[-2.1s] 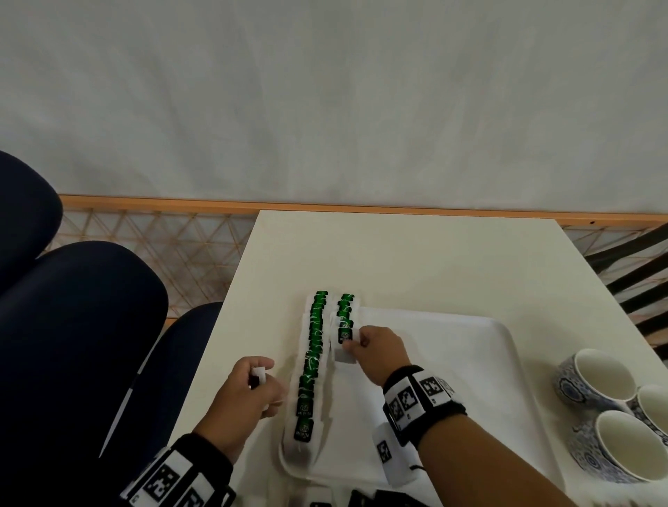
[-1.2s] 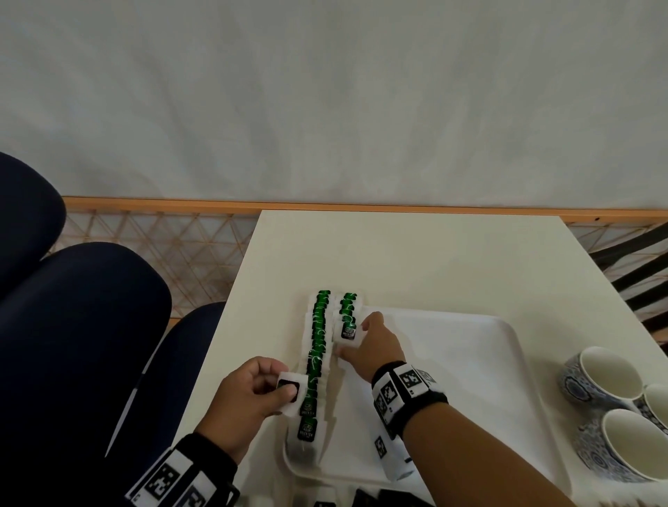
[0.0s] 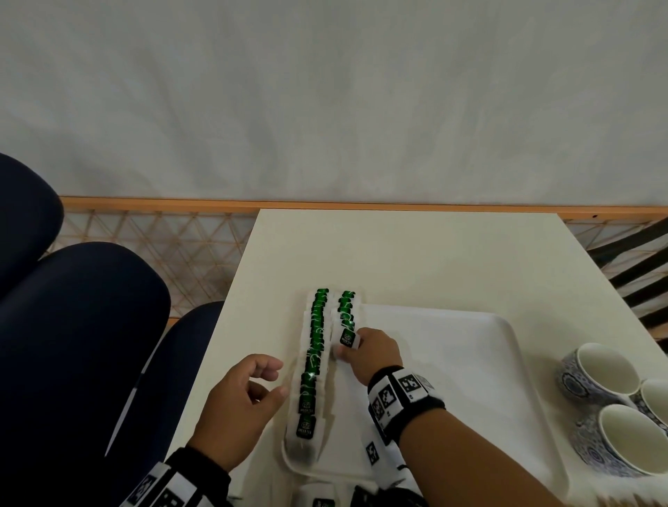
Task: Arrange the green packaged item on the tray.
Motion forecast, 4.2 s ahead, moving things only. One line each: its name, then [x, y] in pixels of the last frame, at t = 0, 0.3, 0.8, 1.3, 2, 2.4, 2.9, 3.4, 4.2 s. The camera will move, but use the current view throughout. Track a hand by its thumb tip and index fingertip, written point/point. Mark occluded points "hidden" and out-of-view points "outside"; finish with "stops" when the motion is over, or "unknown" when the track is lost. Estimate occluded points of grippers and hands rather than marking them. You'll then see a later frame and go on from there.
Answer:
white tea bag with green tag: hidden hidden hidden hidden hidden hidden outside [270, 474] [308, 397]
white tea bag with green tag: hidden hidden hidden hidden outside outside outside outside [277, 398]
left hand: [284, 390]/[283, 369] [282, 393]/[282, 375] [278, 397]/[278, 379] [270, 409]/[269, 393] outside outside outside outside/[263, 472] [273, 402]/[288, 402]
right hand: [332, 344]/[351, 353] [347, 344]/[362, 353] [335, 352]/[364, 332] [341, 361]/[363, 337] outside/[312, 481] outside/[289, 498] outside [268, 478]/[286, 477] [301, 392]/[310, 401]

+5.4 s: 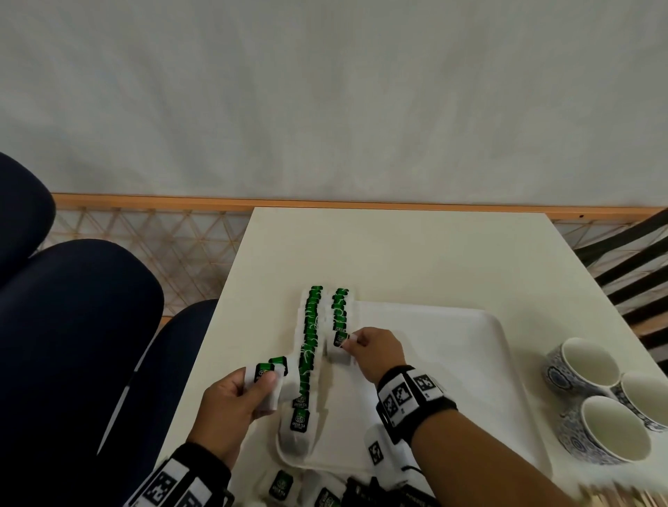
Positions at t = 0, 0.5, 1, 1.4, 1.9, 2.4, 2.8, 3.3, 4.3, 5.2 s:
white tea bag with green tag: [279, 365] [275, 369] [289, 371] [335, 361] [338, 348] [337, 345] [337, 345] hidden hidden hidden
white tea bag with green tag: [264, 381] [260, 382] [267, 380] [267, 383] [263, 385] [267, 386] [286, 383] [339, 358] stops
white tea bag with green tag: [281, 486] [281, 486] [281, 486] [281, 486] [281, 486] [281, 486] [281, 486] [281, 486] [281, 486] [262, 499]
left hand: [273, 378]/[280, 375] [269, 381]/[277, 375] [276, 373]/[286, 369] [275, 376]/[284, 373] [271, 379]/[279, 378] [270, 380]/[283, 380] [284, 379]/[295, 396] [264, 388]/[275, 389] [266, 438]/[265, 439] outside
right hand: [344, 338]/[348, 346] [333, 359]/[357, 338] [313, 346]/[324, 359] [335, 356]/[339, 370] [340, 352]/[355, 355] [333, 363]/[357, 343] [292, 384]/[304, 390] [343, 360]/[365, 373] [326, 381]/[347, 365] [274, 493]/[279, 473]

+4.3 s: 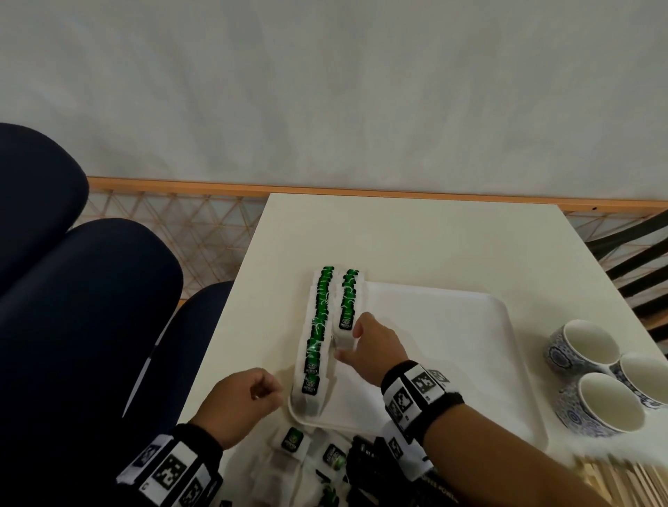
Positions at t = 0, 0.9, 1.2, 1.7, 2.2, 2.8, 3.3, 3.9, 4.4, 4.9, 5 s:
white tea bag with green tag: [291, 442] [275, 450] [293, 419] [303, 384] [346, 343] [346, 334] stops
white tea bag with green tag: hidden hidden hidden hidden hidden hidden hidden hidden [288, 408] [343, 351] [344, 345]
white tea bag with green tag: hidden hidden [274, 455] [274, 455] [274, 455] [274, 455] [278, 450] [272, 458] [277, 423] [279, 414] [280, 413]
left hand: [280, 397]/[279, 397] [263, 461]/[257, 460] [274, 446]/[273, 435] [302, 405]/[299, 402] [284, 404]/[289, 400] [286, 406]/[290, 402] [280, 456]/[265, 426] [274, 434]/[249, 449] [279, 432]/[273, 426] [280, 414]/[288, 412] [281, 413]/[288, 411]
right hand: [335, 351]/[356, 337] [286, 445]/[291, 429] [302, 418]/[308, 412] [305, 390]/[315, 394] [349, 340]/[363, 349] [336, 349]/[362, 326] [334, 351]/[353, 334] [293, 474]/[279, 431] [287, 403]/[291, 401] [351, 341]/[356, 345] [350, 334]/[356, 339]

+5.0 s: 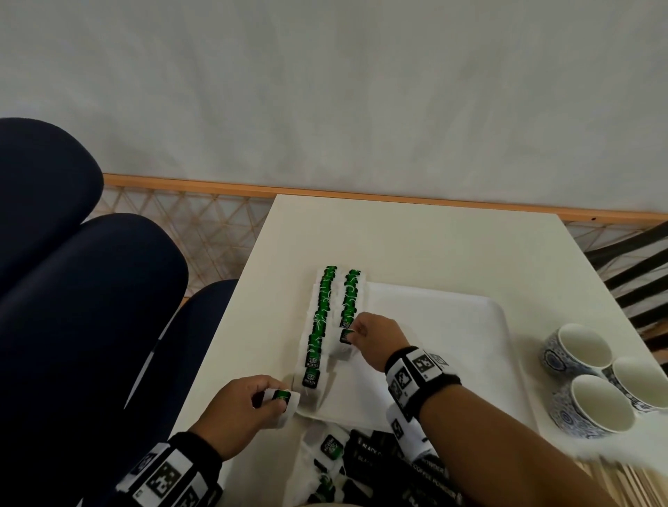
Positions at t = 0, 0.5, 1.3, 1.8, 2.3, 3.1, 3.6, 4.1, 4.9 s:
white tea bag with green tag: [281, 404] [285, 403] [304, 388] [348, 348] [343, 344] stops
white tea bag with green tag: [330, 446] [330, 446] [330, 446] [330, 446] [330, 446] [330, 446] [315, 439] [299, 405] [306, 392]
left hand: [282, 403]/[289, 401] [286, 403]/[295, 404] [299, 393]/[296, 397] [288, 402]/[290, 404] [285, 400]/[286, 405] [313, 443]/[308, 433] [312, 448]/[318, 427] [293, 402]/[290, 405] [324, 414]/[301, 390]
right hand: [351, 331]/[357, 336] [338, 353]/[357, 324] [304, 398]/[312, 392] [348, 349]/[367, 359] [332, 354]/[359, 343] [330, 413]/[331, 412] [326, 451]/[328, 435] [308, 393]/[315, 401] [320, 373]/[304, 366]

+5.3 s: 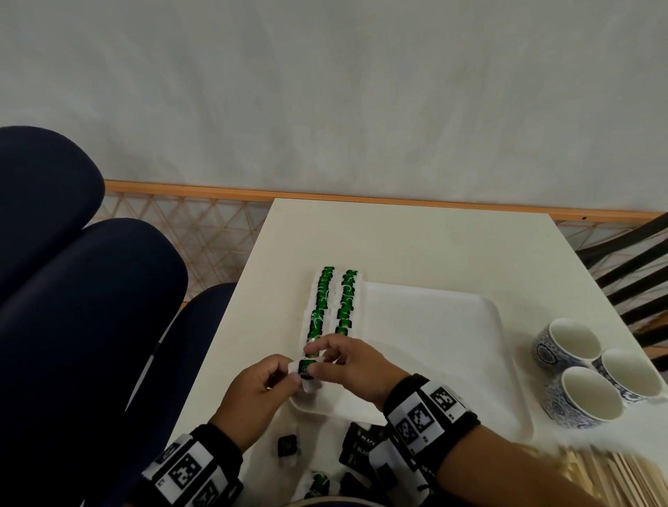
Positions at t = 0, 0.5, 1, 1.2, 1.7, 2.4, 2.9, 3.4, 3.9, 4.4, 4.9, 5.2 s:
white tea bag with green tag: [307, 372] [329, 369] [341, 346] [341, 345] [341, 342] [341, 342] [341, 342] hidden hidden hidden hidden hidden
white tea bag with green tag: [288, 448] [288, 448] [288, 448] [291, 444] [286, 433] [305, 388] [343, 362] [340, 353] stops
left hand: [301, 377]/[298, 385] [299, 388]/[301, 392] [290, 409]/[288, 412] [298, 441]/[286, 412] [302, 442]/[282, 427] [305, 407]/[294, 399] [289, 415]/[287, 413] [291, 419]/[289, 417] [301, 488]/[302, 456] [314, 498]/[323, 451] outside/[268, 415] outside/[262, 469]
right hand: [306, 365]/[305, 355] [329, 364]/[345, 374] [340, 339]/[353, 341] [330, 360]/[357, 339] [329, 355]/[357, 334] [305, 388]/[309, 389] [345, 353]/[349, 353] [330, 372]/[352, 343] [327, 376]/[340, 357] [319, 455]/[320, 427] [321, 469]/[314, 438] [320, 479]/[312, 467]

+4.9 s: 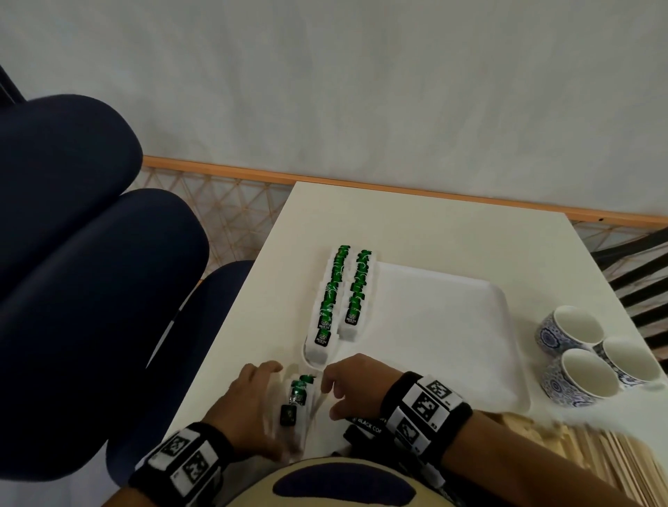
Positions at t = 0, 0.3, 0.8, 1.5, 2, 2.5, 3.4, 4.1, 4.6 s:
white tea bag with green tag: [308, 379] [308, 379] [308, 379] [315, 380] [325, 367] [341, 353] [355, 339] [352, 327] [352, 323]
white tea bag with green tag: [299, 396] [299, 396] [299, 396] [306, 390] [316, 386] [318, 377] [298, 378] stops
white tea bag with green tag: [288, 417] [288, 419] [287, 418] [293, 403] [292, 389] [291, 378] [281, 391] stops
white tea bag with green tag: hidden hidden hidden hidden hidden [342, 378] [334, 390] stops
left hand: [294, 461]/[283, 368] [264, 449]/[275, 412] [309, 446]/[271, 390] [300, 419]/[288, 399] [298, 405]/[305, 395] [309, 396]/[286, 379] [286, 401]/[277, 387] [290, 399]/[276, 384] [286, 400]/[272, 385]
right hand: [329, 415]/[324, 390] [328, 422]/[321, 413] [325, 419]/[319, 389] [327, 402]/[322, 361] [329, 374]/[329, 360] [344, 356]/[353, 360] [361, 328]/[360, 324] [350, 348]/[365, 320] [344, 333]/[363, 313]

